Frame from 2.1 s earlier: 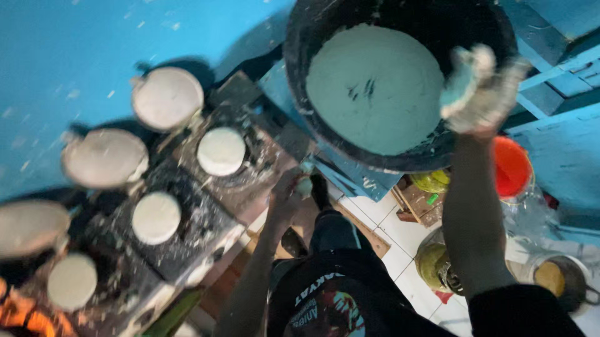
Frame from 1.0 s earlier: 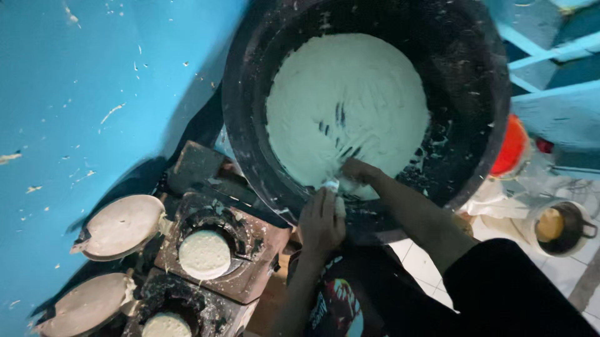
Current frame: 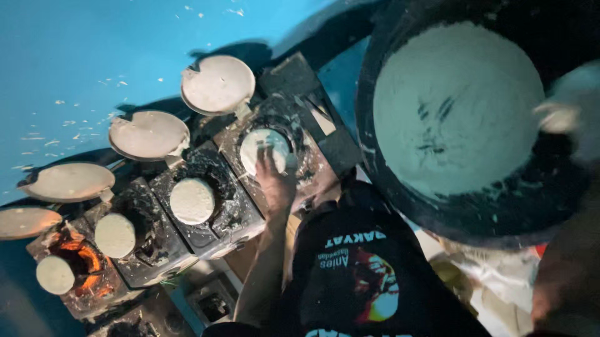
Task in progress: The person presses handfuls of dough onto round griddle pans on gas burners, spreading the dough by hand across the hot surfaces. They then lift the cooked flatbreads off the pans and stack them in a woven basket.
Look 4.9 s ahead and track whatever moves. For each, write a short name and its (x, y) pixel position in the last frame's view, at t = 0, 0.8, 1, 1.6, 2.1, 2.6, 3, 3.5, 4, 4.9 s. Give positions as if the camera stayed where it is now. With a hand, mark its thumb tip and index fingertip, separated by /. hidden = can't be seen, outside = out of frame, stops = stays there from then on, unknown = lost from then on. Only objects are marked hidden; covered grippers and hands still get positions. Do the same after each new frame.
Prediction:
lump of white dough: (567, 108) (499, 117) (419, 133) (256, 154) (270, 139) (274, 137) (303, 92) (300, 100) (265, 159) (261, 192)
stack of thin flatbreads: (263, 152) (263, 154) (262, 149) (190, 196) (199, 196) (198, 193) (197, 195) (191, 197) (170, 194) (105, 230)
left hand: (293, 158)/(269, 142) (276, 182)/(266, 162) (260, 168)/(260, 160) (194, 210)/(193, 200) (212, 220)/(205, 206) (215, 203)/(198, 193) (224, 215)/(201, 198) (197, 220)/(196, 202) (174, 214)/(171, 206) (124, 238)/(111, 229)
right hand: outside/(594, 109) (519, 121)/(506, 110) (431, 134)/(419, 124) (257, 166)/(256, 153) (272, 161)/(271, 148) (273, 152)/(271, 139) (304, 103)/(305, 87) (301, 77)/(284, 93) (268, 139)/(257, 151) (253, 178)/(246, 180)

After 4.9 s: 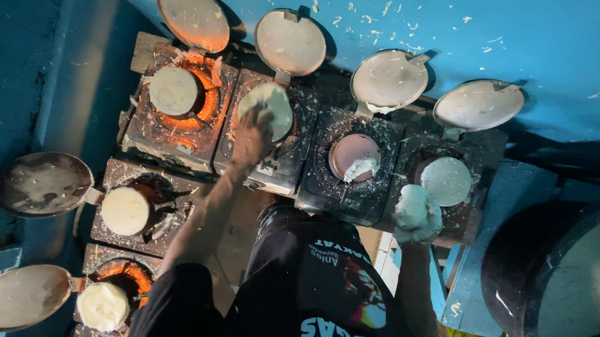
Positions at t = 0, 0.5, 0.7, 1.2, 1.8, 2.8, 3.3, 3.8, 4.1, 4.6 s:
lump of white dough: (415, 210) (431, 214) (427, 226) (438, 223) (353, 152) (348, 155) (376, 175) (409, 176) (304, 130) (288, 107)
stack of thin flatbreads: (265, 110) (265, 115) (265, 115) (265, 115) (265, 115) (268, 118) (267, 115) (235, 95) (106, 141) (127, 208)
left hand: (269, 131)/(271, 115) (314, 171)/(303, 129) (362, 182)/(364, 157) (343, 141)/(355, 104) (271, 136)/(273, 114) (253, 145)/(264, 123) (254, 140)/(266, 125) (219, 111)/(220, 104) (121, 171)/(112, 160) (135, 232)/(129, 220)
right hand: (425, 197)/(407, 189) (441, 209)/(421, 200) (431, 224)/(410, 217) (431, 222)/(425, 239) (343, 167)/(351, 158) (333, 162)/(340, 150) (390, 165)/(377, 163) (440, 173)/(423, 164) (307, 116)/(301, 109) (281, 121)/(286, 104)

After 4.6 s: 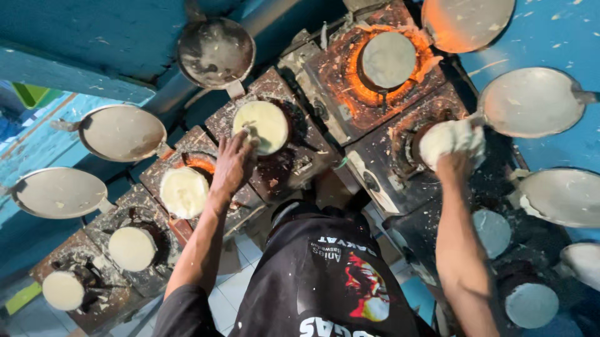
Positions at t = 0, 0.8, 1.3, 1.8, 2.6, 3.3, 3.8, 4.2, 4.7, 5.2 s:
lump of white dough: (448, 142) (413, 160) (424, 137) (523, 160) (384, 45) (374, 64) (394, 53) (411, 39) (448, 33) (294, 115)
stack of thin flatbreads: (261, 127) (261, 132) (262, 128) (262, 128) (259, 126) (264, 126) (261, 127) (260, 126) (259, 125) (177, 131)
left hand: (253, 153)/(255, 139) (260, 158)/(253, 129) (305, 119)/(308, 99) (391, 76)/(396, 65) (263, 151)/(264, 133) (281, 155)/(274, 134) (276, 157)/(268, 137) (280, 150)/(266, 133) (281, 153)/(267, 132) (178, 163)/(165, 151)
right hand: (431, 149)/(447, 138) (431, 146)/(430, 136) (422, 140)/(445, 124) (562, 170)/(553, 134) (362, 46)/(371, 24) (348, 65)/(357, 42) (383, 45)/(395, 32) (399, 38)/(408, 29) (443, 14)/(437, 18) (288, 122)/(282, 118)

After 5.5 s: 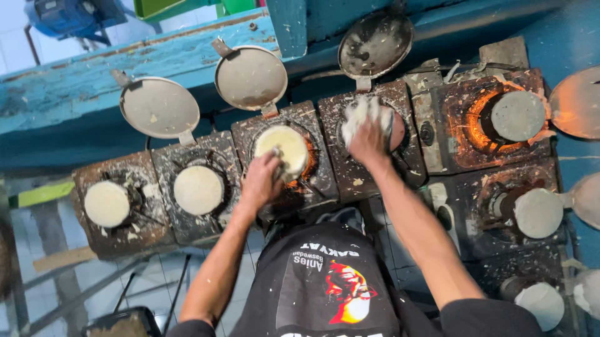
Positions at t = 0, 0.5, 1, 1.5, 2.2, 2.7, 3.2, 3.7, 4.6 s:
lump of white dough: (364, 120) (380, 118) (378, 125) (374, 126) (418, 127) (283, 139) (295, 143) (290, 147) (264, 135)
stack of thin flatbreads: (281, 152) (283, 154) (282, 154) (281, 154) (281, 152) (183, 163) (197, 184) stops
left hand: (282, 176)/(281, 161) (290, 186)/(287, 169) (283, 179)/(283, 165) (284, 182)/(283, 162) (279, 173)/(277, 162) (196, 188)/(187, 173) (228, 210)/(208, 194) (228, 203)/(207, 191) (225, 209)/(205, 190)
right hand: (350, 126)/(352, 111) (371, 113)/(382, 104) (381, 124)/(382, 105) (406, 109)/(392, 84) (430, 106)/(412, 105) (271, 149)/(267, 138) (282, 147)/(289, 123) (282, 149)/(277, 136) (247, 142)/(246, 125)

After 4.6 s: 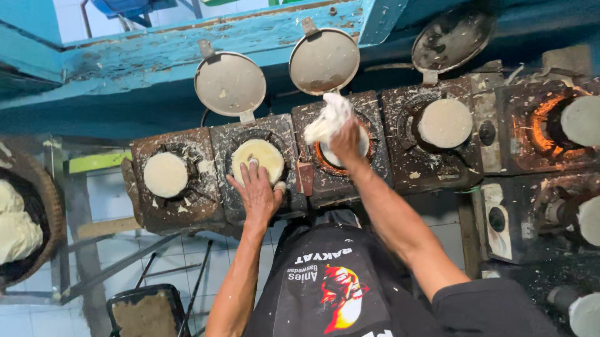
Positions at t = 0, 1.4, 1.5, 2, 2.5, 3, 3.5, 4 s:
lump of white dough: (329, 120) (260, 170) (262, 165) (271, 166) (271, 160) (285, 154) (252, 185) (210, 199)
stack of thin flatbreads: (258, 162) (177, 170) (177, 170) (175, 171) (175, 173) (174, 174) (178, 166) outside
left hand: (279, 191)/(263, 170) (186, 198)/(174, 181) (182, 200)/(172, 179) (178, 205)/(170, 183) (174, 201)/(169, 184) (181, 210)/(171, 186) (173, 187)/(167, 179) outside
right hand: (311, 126)/(312, 108) (250, 183)/(245, 163) (251, 170)/(257, 147) (247, 180)/(250, 156) (255, 162)/(265, 141) (305, 123)/(284, 129) (252, 159)/(247, 172) (219, 172)/(194, 182)

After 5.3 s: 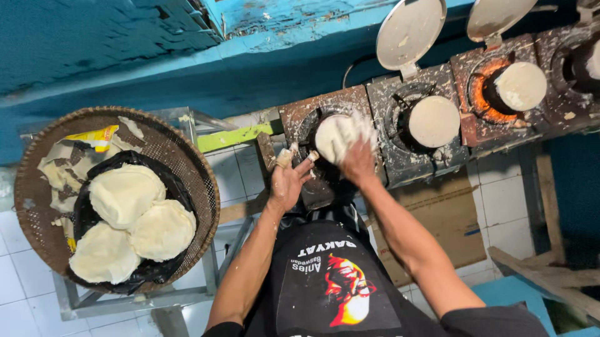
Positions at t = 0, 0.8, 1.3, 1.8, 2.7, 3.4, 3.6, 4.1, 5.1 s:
lump of white dough: (342, 137) (342, 138) (343, 128) (361, 129) (590, 264) outside outside outside outside
left hand: (283, 153)/(298, 143) (287, 155)/(301, 145) (287, 157)/(301, 147) (281, 159)/(293, 150) (494, 177)/(499, 164) outside outside outside outside
right hand: (332, 140)/(337, 117) (327, 145)/(325, 124) (331, 131)/(338, 112) (394, 106)/(362, 104) outside outside outside outside outside

